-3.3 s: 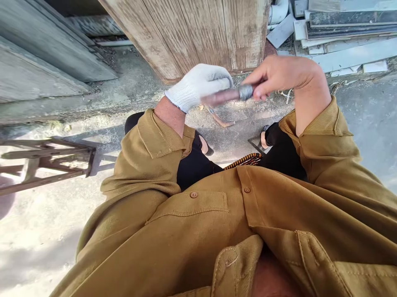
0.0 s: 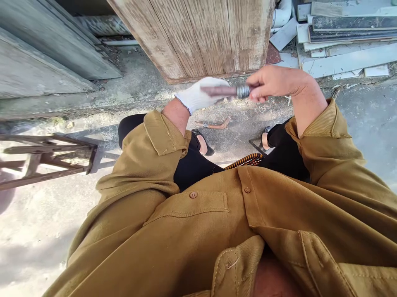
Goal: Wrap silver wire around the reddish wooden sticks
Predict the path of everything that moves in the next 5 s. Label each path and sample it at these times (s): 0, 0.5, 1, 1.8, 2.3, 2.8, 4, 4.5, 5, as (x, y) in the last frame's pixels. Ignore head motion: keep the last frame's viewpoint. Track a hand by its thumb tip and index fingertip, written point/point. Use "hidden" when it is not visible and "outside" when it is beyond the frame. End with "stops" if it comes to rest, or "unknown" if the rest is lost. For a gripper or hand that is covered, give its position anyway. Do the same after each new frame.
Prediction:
reddish wooden stick with silver wire coil: (243, 91) (254, 87) (253, 66) (254, 68) (255, 69) hidden (257, 50) (256, 42) (255, 35)
bent wooden stick: (215, 126) (215, 126) (215, 126) (215, 126) (215, 126) (215, 126) (215, 126) (215, 126) (226, 129)
left hand: (229, 94)/(229, 100) (237, 104)/(238, 109) (233, 97)/(235, 103) (233, 91)/(233, 98) (238, 106)/(240, 111) (237, 103)/(239, 107) (233, 89)/(236, 97) (240, 105)/(238, 110) (241, 108)/(239, 113)
right hand: (243, 102)/(254, 99) (254, 94)/(260, 95) (242, 92)/(251, 94) unknown

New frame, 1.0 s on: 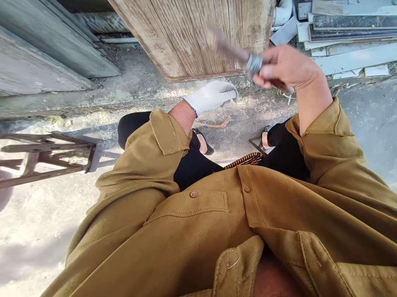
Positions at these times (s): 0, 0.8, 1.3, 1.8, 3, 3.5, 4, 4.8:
reddish wooden stick with silver wire coil: (254, 64) (255, 67) (256, 68) hidden (258, 49) (257, 41) (257, 34) (247, 106)
bent wooden stick: (215, 125) (215, 125) (215, 125) (215, 125) (215, 125) (215, 125) (226, 128) (226, 149)
left hand: (234, 96)/(235, 102) (234, 90)/(233, 97) (238, 105)/(240, 110) (238, 102)/(239, 106) (233, 88)/(237, 96) (241, 104)/(239, 109) (241, 107)/(240, 112) unknown

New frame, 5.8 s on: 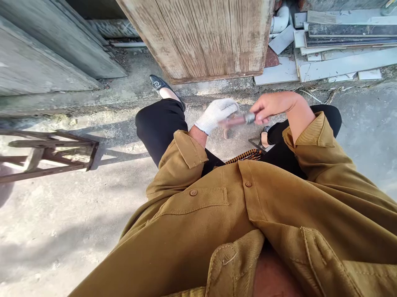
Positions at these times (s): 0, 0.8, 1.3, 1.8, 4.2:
reddish wooden stick with silver wire coil: (249, 118) (258, 84) (265, 60) (251, 123) (250, 94)
bent wooden stick: (226, 132) (236, 132) (224, 134) (219, 140) (238, 122)
left hand: (239, 106)/(237, 112) (235, 105)/(231, 113) (241, 117)/(239, 122) (237, 108)/(233, 115) (237, 107)/(237, 113)

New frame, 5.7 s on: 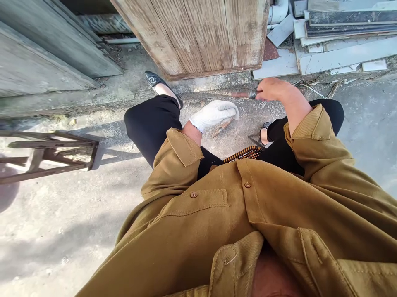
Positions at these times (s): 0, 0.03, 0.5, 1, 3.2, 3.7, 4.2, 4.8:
reddish wooden stick with silver wire coil: (252, 94) (252, 99) (241, 109) (247, 108) (251, 103) (249, 70) (249, 90) (245, 119)
bent wooden stick: (224, 127) (223, 127) (223, 126) (223, 126) (231, 122) (228, 121) (226, 127) (224, 134)
right hand: (256, 99)/(260, 101) (256, 102)/(261, 105) (243, 114)/(250, 114) (254, 111)/(258, 112) (255, 104)/(260, 101) (245, 83)/(251, 85) (252, 97)/(255, 96) (249, 124)/(257, 122)

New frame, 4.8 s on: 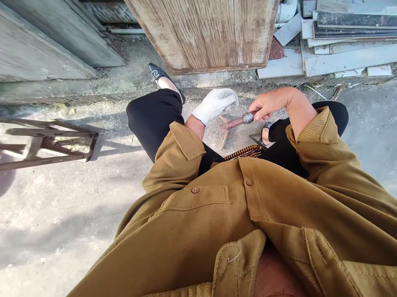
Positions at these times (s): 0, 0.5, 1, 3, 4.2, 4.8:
reddish wooden stick with silver wire coil: (248, 118) (257, 74) (250, 120) (253, 117) (254, 124) (254, 64)
bent wooden stick: (226, 132) (228, 132) hidden hidden (240, 124) (240, 124)
left hand: (240, 98)/(235, 105) (248, 110)/(242, 115) unknown
right hand: (253, 123)/(260, 121) (258, 82)/(262, 85) (259, 121)/(263, 120) (257, 119)/(263, 118) (261, 124)/(266, 124) (247, 72)/(248, 79)

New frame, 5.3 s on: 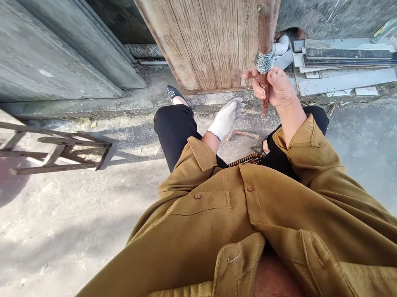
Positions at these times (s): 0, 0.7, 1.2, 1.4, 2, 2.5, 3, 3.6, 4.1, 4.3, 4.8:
reddish wooden stick with silver wire coil: (264, 61) (270, 55) (277, 51) (282, 49) (278, 51) (264, 62) (244, 72) (261, 57) (260, 61) (266, 54) (267, 58)
left hand: (237, 99)/(239, 100) (242, 96)/(242, 103) (220, 86)/(234, 100) (222, 87)/(239, 98) (241, 98)/(242, 104) (227, 87)/(228, 104) (223, 87)/(239, 96) (228, 89)/(235, 96) (227, 92)/(227, 93) (236, 102)/(231, 97) (240, 109)/(229, 112)
right hand: (261, 73)/(258, 78) (269, 68)/(263, 71) (275, 59)/(267, 66) (283, 51)/(271, 62) (277, 54)/(270, 63) (263, 69)/(254, 74) (240, 76)/(241, 81) (257, 63)/(253, 67) (257, 69)/(252, 74) (264, 60)/(258, 62) (264, 60)/(260, 64)

